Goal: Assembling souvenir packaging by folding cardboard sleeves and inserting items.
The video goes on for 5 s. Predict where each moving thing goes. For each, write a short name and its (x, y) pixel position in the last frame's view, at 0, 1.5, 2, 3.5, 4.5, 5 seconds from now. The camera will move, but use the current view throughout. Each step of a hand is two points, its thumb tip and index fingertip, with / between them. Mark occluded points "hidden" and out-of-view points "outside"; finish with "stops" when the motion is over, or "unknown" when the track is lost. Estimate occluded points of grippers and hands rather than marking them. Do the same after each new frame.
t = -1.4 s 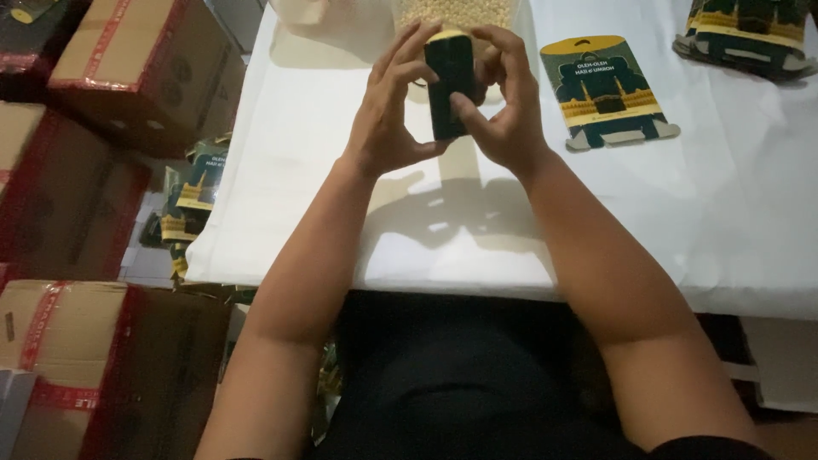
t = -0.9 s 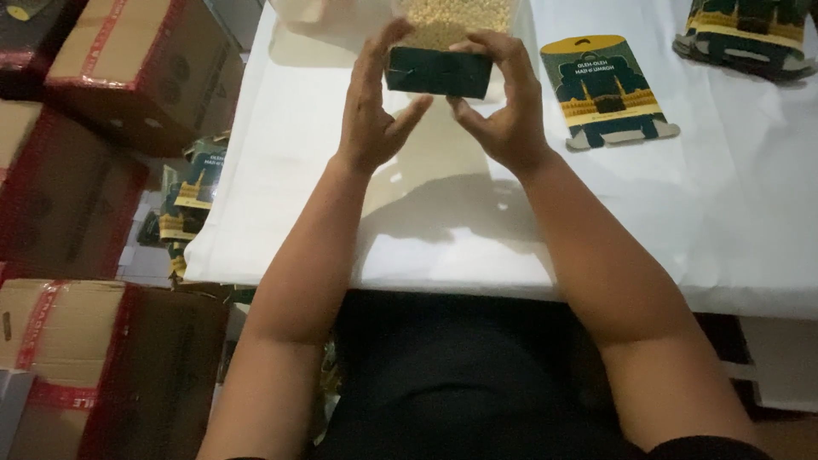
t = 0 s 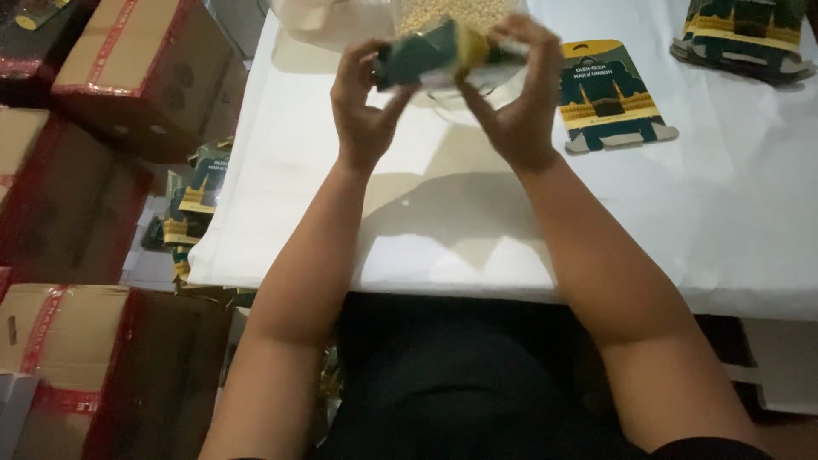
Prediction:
green and yellow cardboard souvenir box: (445, 56) (449, 97) (435, 99) (430, 100) (201, 94) (172, 170)
left hand: (415, 80)/(384, 46) (470, 129)/(433, 55) (414, 92)/(408, 41) (430, 130)/(413, 82) (216, 104)/(186, 83) (440, 120)/(433, 96)
right hand: (456, 78)/(508, 27) (483, 91)/(465, 86) (469, 79)/(474, 72) (466, 79)/(486, 37) (428, 164)/(424, 143) (431, 153)/(427, 139)

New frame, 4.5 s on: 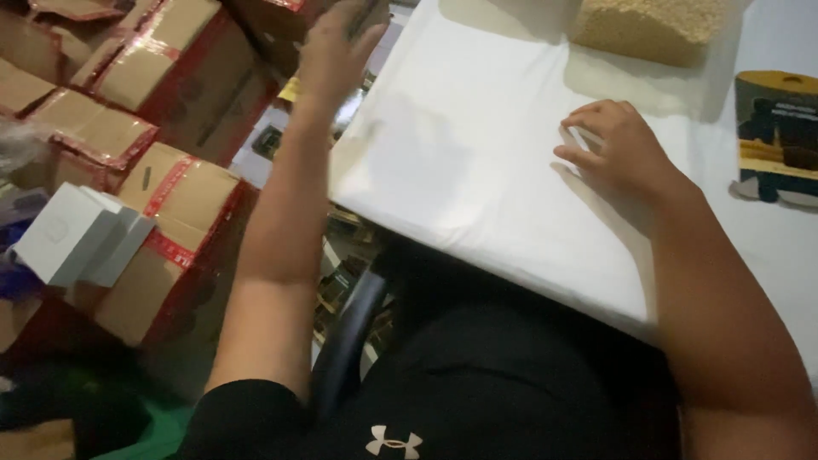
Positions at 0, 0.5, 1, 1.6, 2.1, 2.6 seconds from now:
green and yellow cardboard souvenir box: (367, 18) (317, 82) stops
green and yellow cardboard sleeve: (780, 138) (780, 138) (780, 138) (677, 101) (589, 69) (615, 46)
left hand: (380, 30)/(361, 2) (585, 112)/(587, 84) (574, 113)/(590, 94) (592, 91)/(598, 74) (565, 60)/(581, 57) (601, 77)/(591, 26)
right hand: (560, 152)/(562, 130) (568, 141)/(568, 126) (688, 115)/(728, 108) (776, 58)/(791, 62) (686, 64)/(692, 35) (653, 75)/(683, 25)

